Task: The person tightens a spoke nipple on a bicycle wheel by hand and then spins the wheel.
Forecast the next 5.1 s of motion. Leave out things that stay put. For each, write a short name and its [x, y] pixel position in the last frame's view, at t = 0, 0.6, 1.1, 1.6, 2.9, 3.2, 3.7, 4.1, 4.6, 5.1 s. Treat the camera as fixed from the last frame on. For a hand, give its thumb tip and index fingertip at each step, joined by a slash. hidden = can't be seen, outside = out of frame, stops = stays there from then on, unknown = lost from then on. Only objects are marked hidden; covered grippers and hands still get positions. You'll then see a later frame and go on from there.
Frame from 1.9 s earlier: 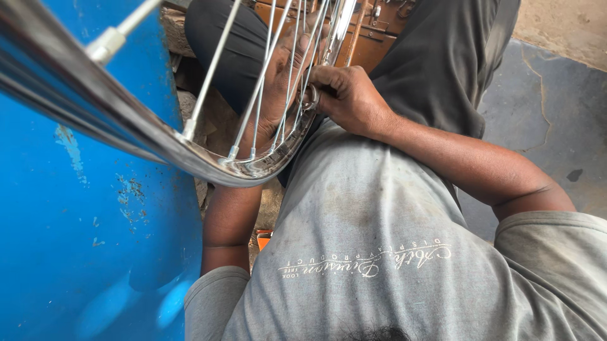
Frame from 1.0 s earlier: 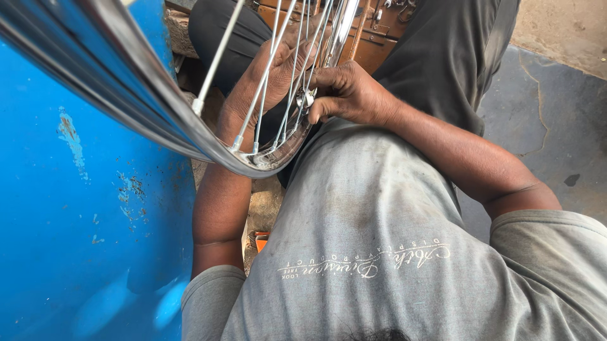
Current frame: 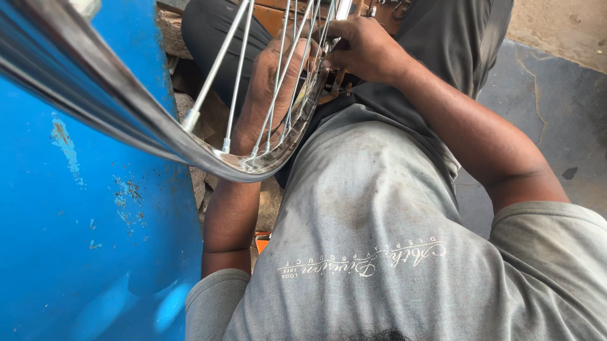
chrome spoked bicycle wheel: [213, 161] [214, 159] [217, 151] [215, 174] [246, 205] [246, 205] [248, 196] stops
ring-shaped metal spoke wrench: [327, 49] [327, 52] [321, 52] [373, 35] [393, 63] [392, 64] hidden hidden hidden hidden
left hand: [303, 46]/[315, 34] [303, 46]/[317, 36] [300, 46]/[315, 34] [249, 154]/[245, 138] [293, 124]/[282, 103] [295, 119]/[283, 96] [295, 70]/[285, 53] [295, 63]/[281, 55] [305, 115]/[291, 83] [306, 118]/[303, 94]
right hand: [326, 60]/[321, 35] [317, 53]/[327, 44] [324, 47]/[330, 41] [381, 43]/[383, 12] [393, 53]/[390, 46] [392, 51]/[388, 46] [359, 94]/[367, 80] [359, 91]/[364, 78] stops

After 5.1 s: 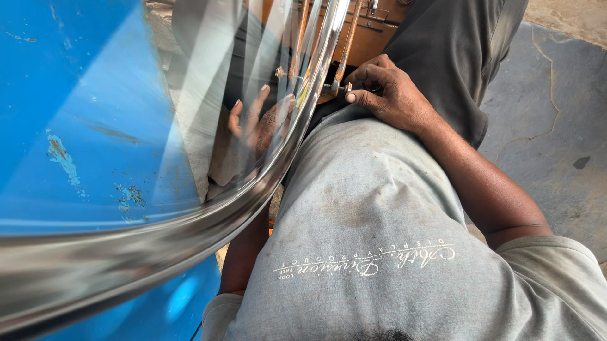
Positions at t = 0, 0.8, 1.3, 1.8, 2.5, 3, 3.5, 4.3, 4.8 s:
chrome spoked bicycle wheel: [237, 207] [238, 204] [238, 203] [237, 201] [229, 205] [219, 196] [217, 182] [216, 180] [211, 178]
ring-shaped metal spoke wrench: hidden hidden hidden hidden [362, 64] [332, 55] [324, 52] [318, 49] [317, 56]
left hand: [293, 129]/[289, 106] [297, 130]/[293, 108] [292, 126]/[285, 101] [294, 119]/[288, 100] [258, 173]/[250, 161] [267, 88]/[262, 72] [298, 38]/[293, 24] [300, 39]/[293, 26] [283, 73]/[292, 62]
right hand: [347, 99]/[350, 83] [347, 105]/[353, 84] [348, 105]/[354, 81] [347, 105]/[353, 82] [368, 60]/[365, 55] [335, 53]/[332, 38] [319, 64]/[318, 48] [312, 60]/[324, 44] [318, 58]/[311, 46]

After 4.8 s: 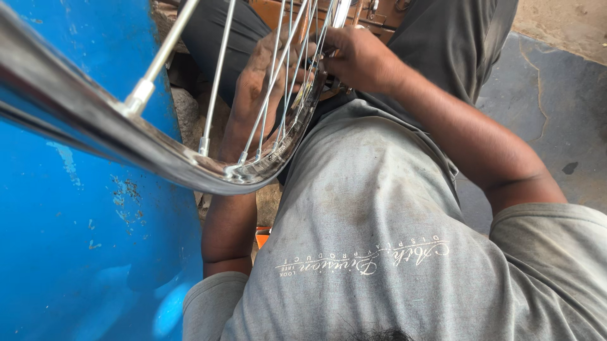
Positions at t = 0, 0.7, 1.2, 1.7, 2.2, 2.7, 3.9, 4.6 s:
chrome spoked bicycle wheel: [213, 175] [216, 169] [214, 180] [215, 179] [215, 180] [217, 184] [238, 201] [237, 208]
ring-shaped metal spoke wrench: [321, 55] [312, 74] [314, 65] [312, 68] [336, 52] [364, 33] [383, 59] hidden
left hand: [288, 71]/[296, 60] [300, 62]/[304, 66] [303, 65]/[299, 65] [312, 60]/[299, 56] [299, 55]/[280, 46] [292, 141]/[272, 118] [286, 123]/[278, 99] [281, 70]/[276, 72]
right hand: [322, 58]/[315, 45] [317, 78]/[315, 73] [309, 68]/[311, 55] [312, 78]/[317, 69] [326, 59]/[323, 39] [367, 30]/[366, 20] [388, 53]/[386, 45] [358, 94]/[351, 82]

